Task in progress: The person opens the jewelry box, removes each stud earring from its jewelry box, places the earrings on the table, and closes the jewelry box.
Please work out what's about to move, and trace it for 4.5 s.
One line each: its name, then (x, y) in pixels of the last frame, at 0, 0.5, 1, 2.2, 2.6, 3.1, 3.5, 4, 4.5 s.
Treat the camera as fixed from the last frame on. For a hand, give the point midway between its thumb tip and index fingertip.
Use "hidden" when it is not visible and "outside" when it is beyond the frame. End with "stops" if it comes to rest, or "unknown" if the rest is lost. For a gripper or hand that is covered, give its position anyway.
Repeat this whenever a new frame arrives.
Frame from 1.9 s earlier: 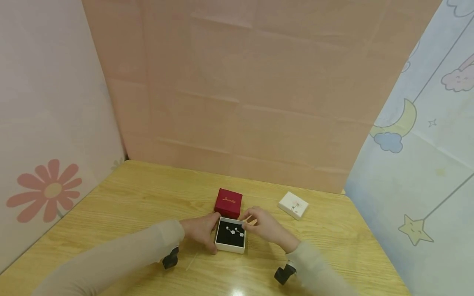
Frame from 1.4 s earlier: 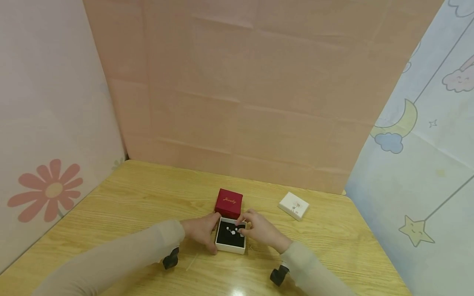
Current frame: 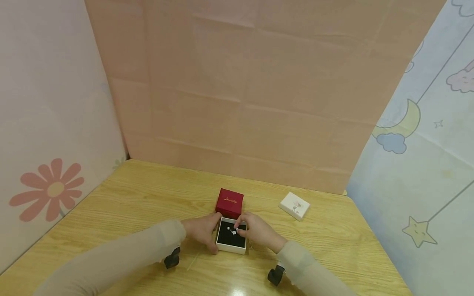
silver stud earring with white charm: (238, 230) (238, 228) (251, 219) (262, 240) stops
right hand: (240, 234) (240, 231) (253, 221) (264, 243) stops

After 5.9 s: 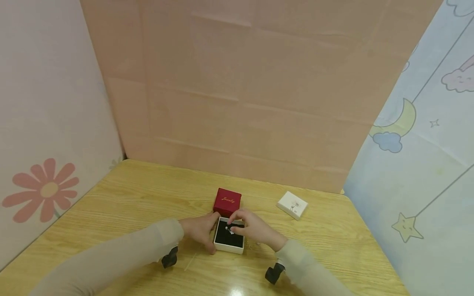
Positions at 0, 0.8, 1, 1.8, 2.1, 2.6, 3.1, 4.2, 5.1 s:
silver stud earring with white charm: (230, 231) (228, 230) (228, 230) (228, 230) (227, 229) (227, 229) (228, 227) (251, 222) (269, 235)
right hand: (232, 230) (229, 233) (229, 233) (229, 233) (229, 233) (230, 233) (230, 232) (254, 223) (271, 237)

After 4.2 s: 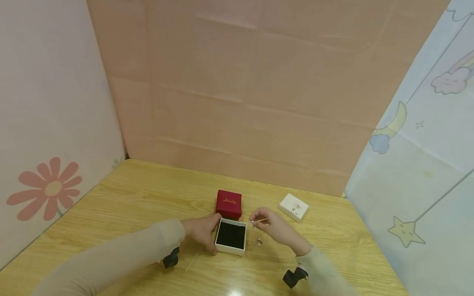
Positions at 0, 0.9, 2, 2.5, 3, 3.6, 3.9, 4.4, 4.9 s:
silver stud earring with white charm: (253, 223) (270, 237) (265, 241) stops
right hand: (255, 225) (272, 238) (268, 242) (268, 242) (268, 242) (268, 242) (270, 239) (276, 231) (277, 230)

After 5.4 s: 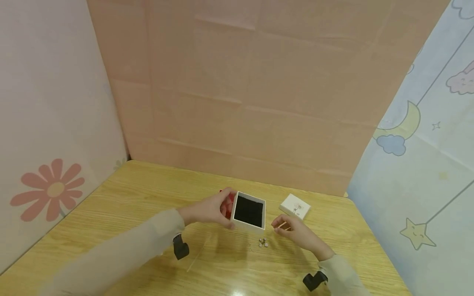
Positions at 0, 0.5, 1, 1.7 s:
right hand: (278, 230) (278, 231) (289, 211) (303, 202)

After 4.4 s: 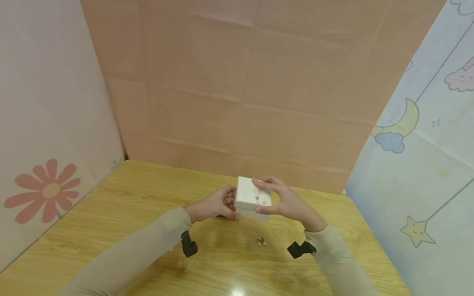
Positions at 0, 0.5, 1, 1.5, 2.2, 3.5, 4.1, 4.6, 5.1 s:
white box lid with flower print: (253, 194) (253, 197) (253, 196) (252, 198) (251, 199) (249, 196) (258, 195) (267, 205) (268, 208)
left hand: (245, 205) (243, 207) (243, 207) (242, 202) (241, 202) (240, 200) (247, 196) (263, 206) (264, 210)
right hand: (258, 197) (257, 200) (258, 201) (256, 201) (255, 202) (301, 206) (299, 211) stops

